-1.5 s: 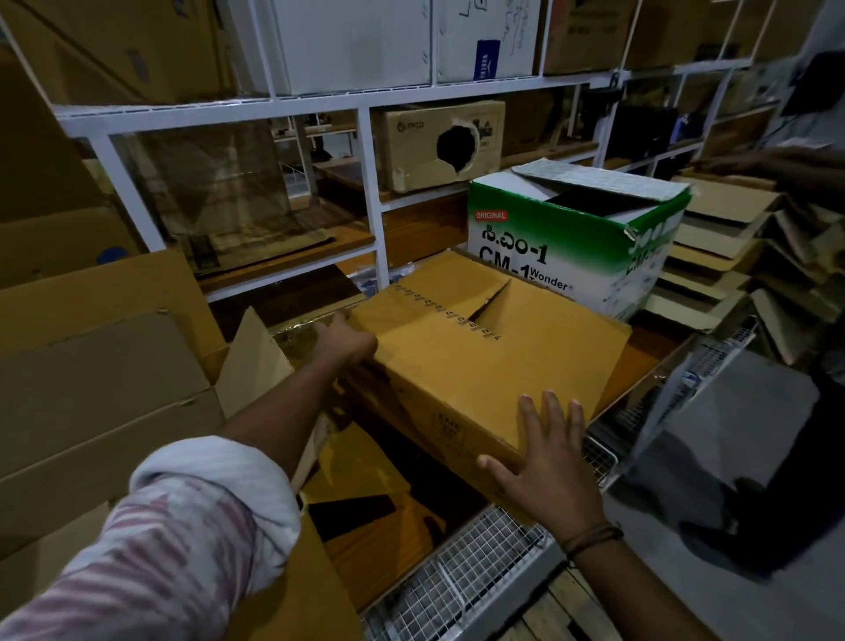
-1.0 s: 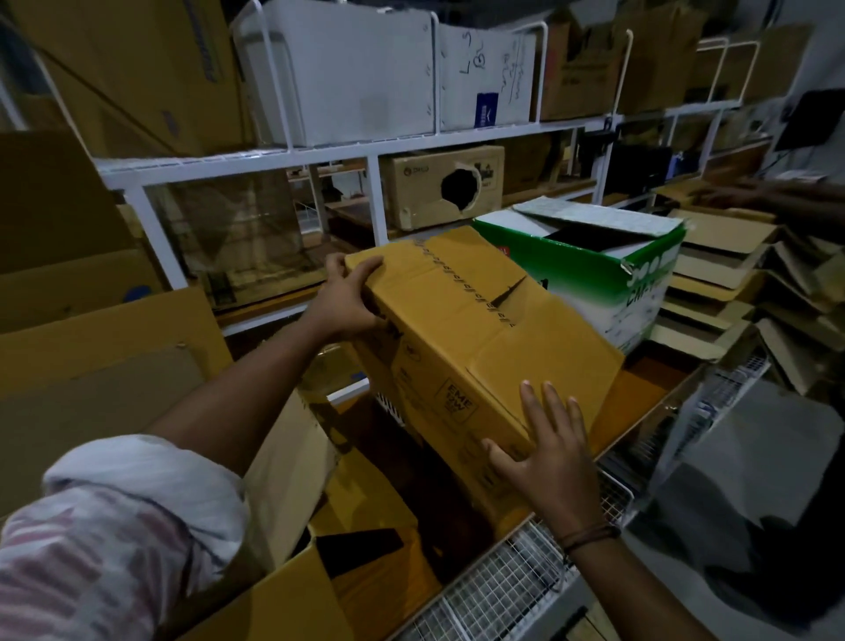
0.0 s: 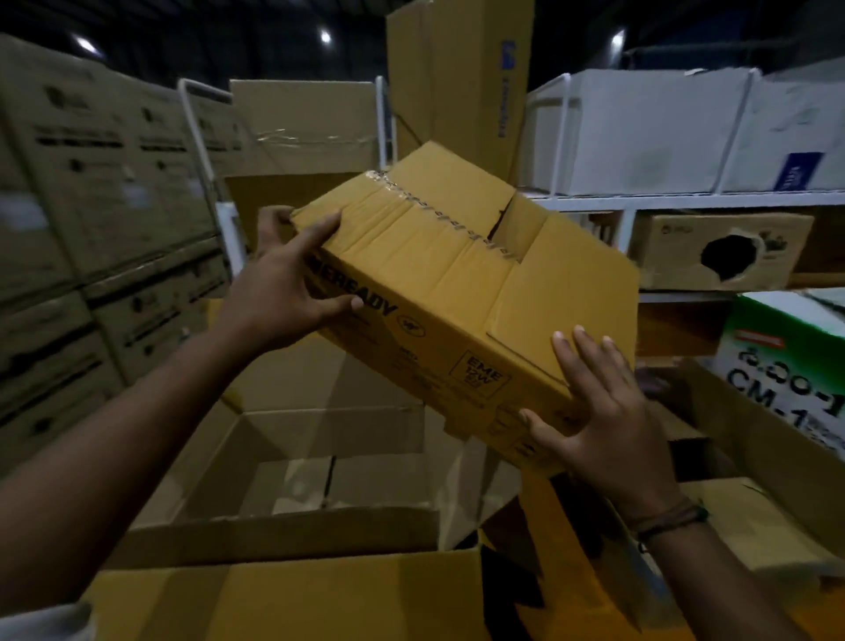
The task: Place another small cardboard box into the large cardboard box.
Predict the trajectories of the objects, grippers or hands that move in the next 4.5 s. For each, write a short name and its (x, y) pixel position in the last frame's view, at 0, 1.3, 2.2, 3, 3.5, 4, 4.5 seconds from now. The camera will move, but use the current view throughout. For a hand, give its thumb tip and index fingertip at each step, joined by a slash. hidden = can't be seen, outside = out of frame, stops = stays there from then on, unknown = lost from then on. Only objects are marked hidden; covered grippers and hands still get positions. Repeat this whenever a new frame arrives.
yellow Eveready cardboard box: (462, 304) (290, 458) (302, 459) (300, 488) (287, 490) (283, 468) (275, 490)
left hand: (357, 303)/(335, 212) (205, 469)/(208, 446) (228, 491)/(230, 449) (216, 530)/(236, 469) (233, 493)/(242, 459) (191, 501)/(207, 472) (219, 541)/(239, 540)
right hand: (527, 419)/(558, 338) (378, 464)/(402, 441) (372, 466)/(395, 439) (345, 487)/(348, 443) (310, 494)/(296, 455) (326, 458)/(342, 455) (327, 514)/(374, 518)

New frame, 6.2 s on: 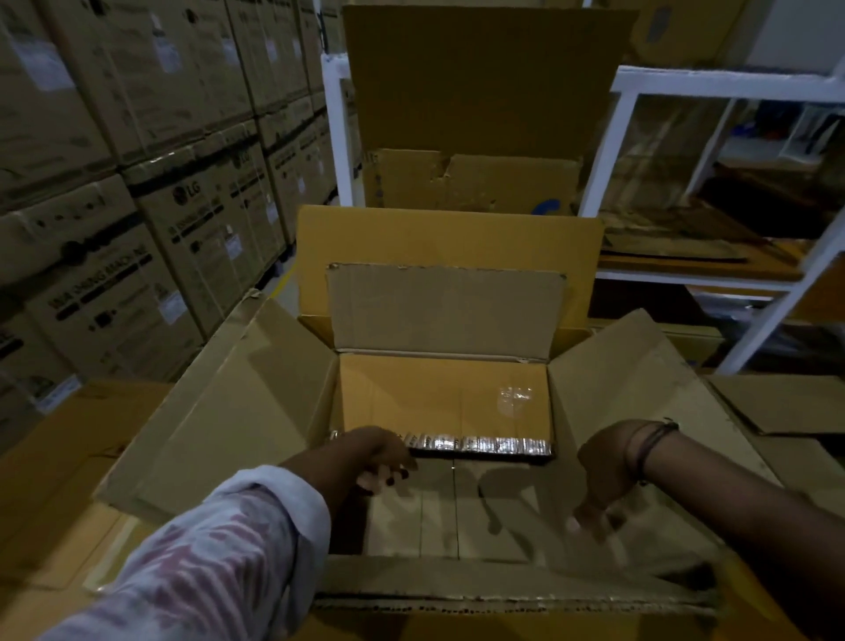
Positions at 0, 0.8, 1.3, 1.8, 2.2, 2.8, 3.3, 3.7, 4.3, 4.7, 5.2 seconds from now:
yellow Eveready cardboard box: (446, 476) (443, 453) (443, 441) (440, 445) (440, 446) (440, 450) (441, 452) (441, 456) (441, 454) (441, 455) (441, 447)
left hand: (410, 472)/(395, 483) (364, 345)/(354, 329) (356, 331)/(344, 331) (344, 319)/(340, 331) (343, 315)/(342, 335) (341, 318)/(342, 348) (351, 331)/(341, 346) (350, 342)/(341, 342) (350, 351)/(342, 338) (351, 351)/(342, 340) (332, 322)/(323, 332)
right hand: (575, 528)/(603, 488) (491, 355)/(511, 350) (550, 314)/(548, 348) (530, 319)/(543, 340) (532, 319)/(553, 336) (530, 321)/(546, 345) (528, 318)/(535, 364) (527, 322)/(538, 371) (520, 368)/(541, 370) (522, 364)/(539, 369) (547, 306)/(577, 311)

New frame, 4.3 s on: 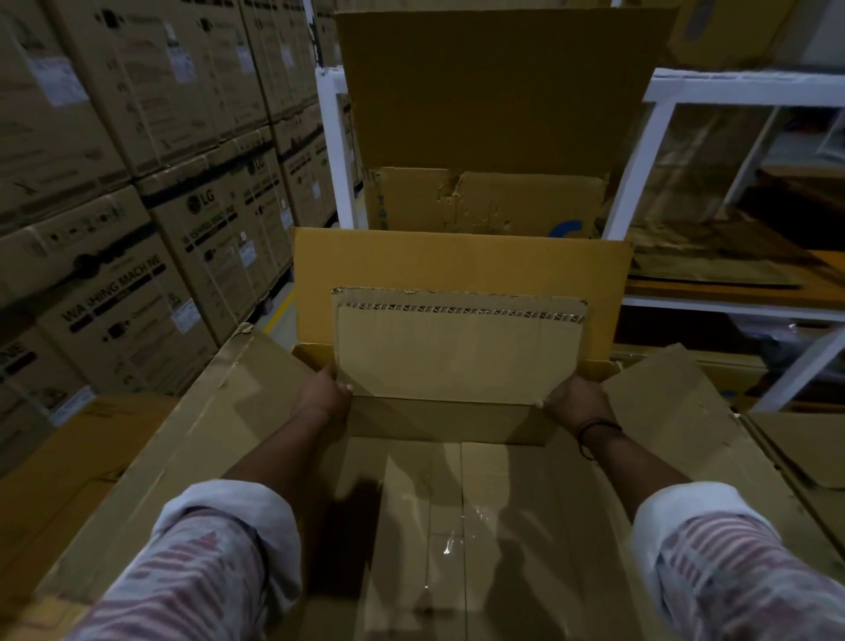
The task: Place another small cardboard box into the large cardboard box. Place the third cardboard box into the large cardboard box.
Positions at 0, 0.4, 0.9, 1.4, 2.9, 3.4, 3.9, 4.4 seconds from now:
yellow Eveready cardboard box: (449, 489) (449, 490) (449, 485) (455, 452) stops
left hand: (350, 383)/(343, 368) (351, 383)/(343, 370) (330, 354)/(320, 364) (342, 270)/(325, 287) outside outside outside outside
right hand: (536, 403)/(559, 406) (538, 398)/(557, 404) (566, 339)/(601, 345) (550, 268)/(582, 273) outside outside outside outside

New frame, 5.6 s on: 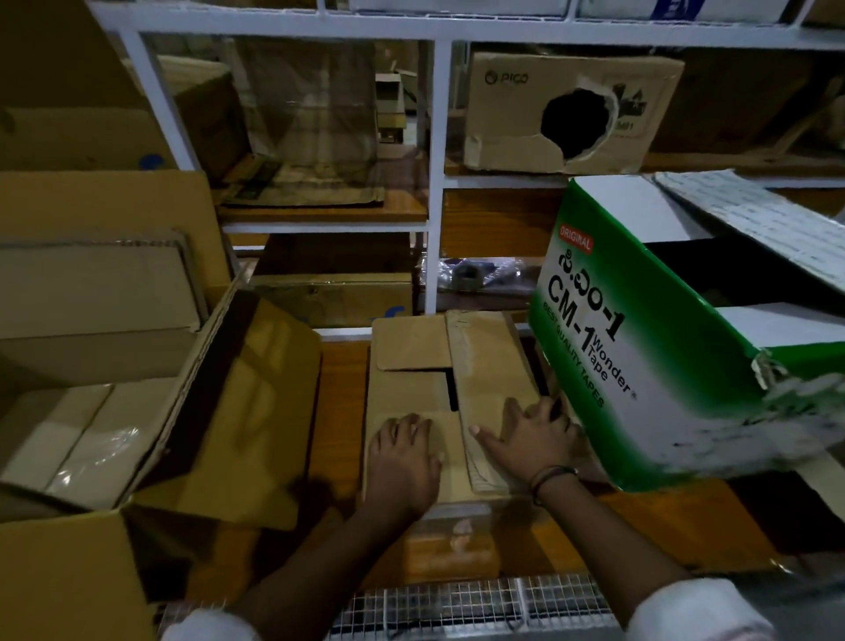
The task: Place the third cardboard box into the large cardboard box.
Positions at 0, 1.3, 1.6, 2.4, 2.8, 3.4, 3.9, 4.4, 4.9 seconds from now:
small tan cardboard box: (449, 416) (422, 443) (418, 450) (409, 454) (412, 454) (429, 420) (427, 312) (314, 199) outside
left hand: (445, 456)/(427, 423) (509, 572)/(440, 477) (457, 598)/(412, 484) (343, 568)/(346, 483) (352, 562)/(338, 474) (362, 498)/(358, 408) (345, 361)/(366, 263) (164, 266)/(166, 118) outside
right hand: (476, 429)/(514, 404) (465, 502)/(487, 481) (455, 523)/(467, 484) (448, 551)/(480, 456) (450, 557)/(481, 465) (457, 511)/(498, 426) (453, 403)/(510, 332) (318, 305)/(400, 223) outside

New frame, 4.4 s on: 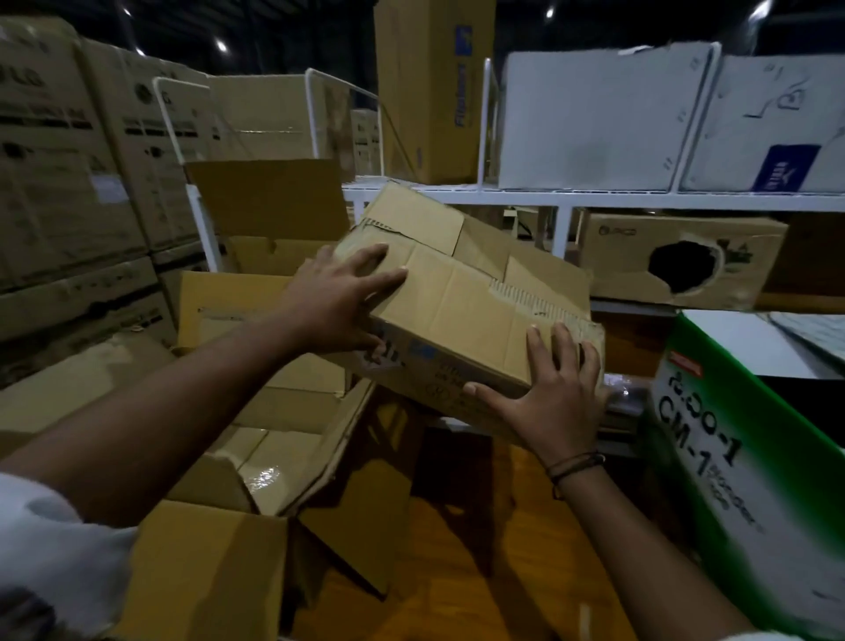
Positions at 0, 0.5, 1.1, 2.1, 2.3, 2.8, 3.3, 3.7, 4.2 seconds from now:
small tan cardboard box: (462, 311) (208, 299) (170, 398) (184, 418) (161, 410) (175, 429) (183, 435) (175, 434) (195, 447)
left hand: (376, 344)/(400, 262) (131, 342)/(145, 261) (111, 412)/(143, 357) (193, 408)/(184, 427) (147, 429)/(133, 452) (142, 470)/(173, 461) (137, 427)/(137, 414) (113, 450)/(116, 437) (188, 449)/(199, 428)
right hand: (467, 383)/(528, 333) (210, 363)/(289, 309) (193, 400)/(245, 379) (184, 411)/(213, 427) (152, 433)/(176, 452) (142, 465)/(167, 448) (180, 479)/(216, 464) (201, 429)/(231, 426) (198, 492)/(258, 468)

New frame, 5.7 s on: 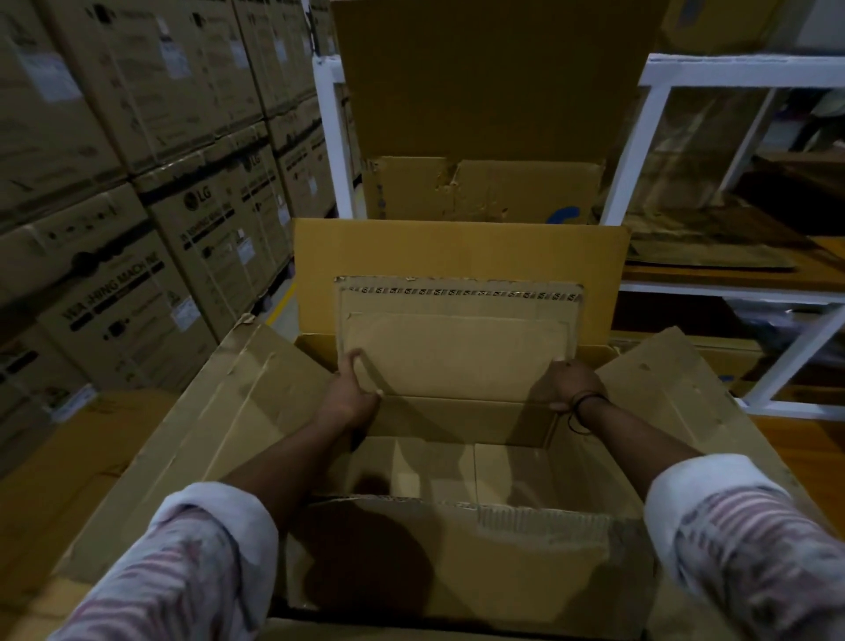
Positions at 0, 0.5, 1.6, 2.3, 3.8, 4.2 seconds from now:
small tan cardboard box: (456, 463) (458, 454) (443, 500) (429, 498) (438, 533) (446, 512)
left hand: (380, 393)/(357, 346) (382, 394)/(360, 341) (406, 607)/(386, 587) (394, 616)/(365, 580) (386, 504)/(342, 521) (387, 445)/(370, 458)
right hand: (557, 353)/(552, 374) (558, 339)/(567, 366) (502, 629)/(543, 635) (493, 630)/(543, 573) (516, 528)/(555, 540) (534, 461)/(550, 468)

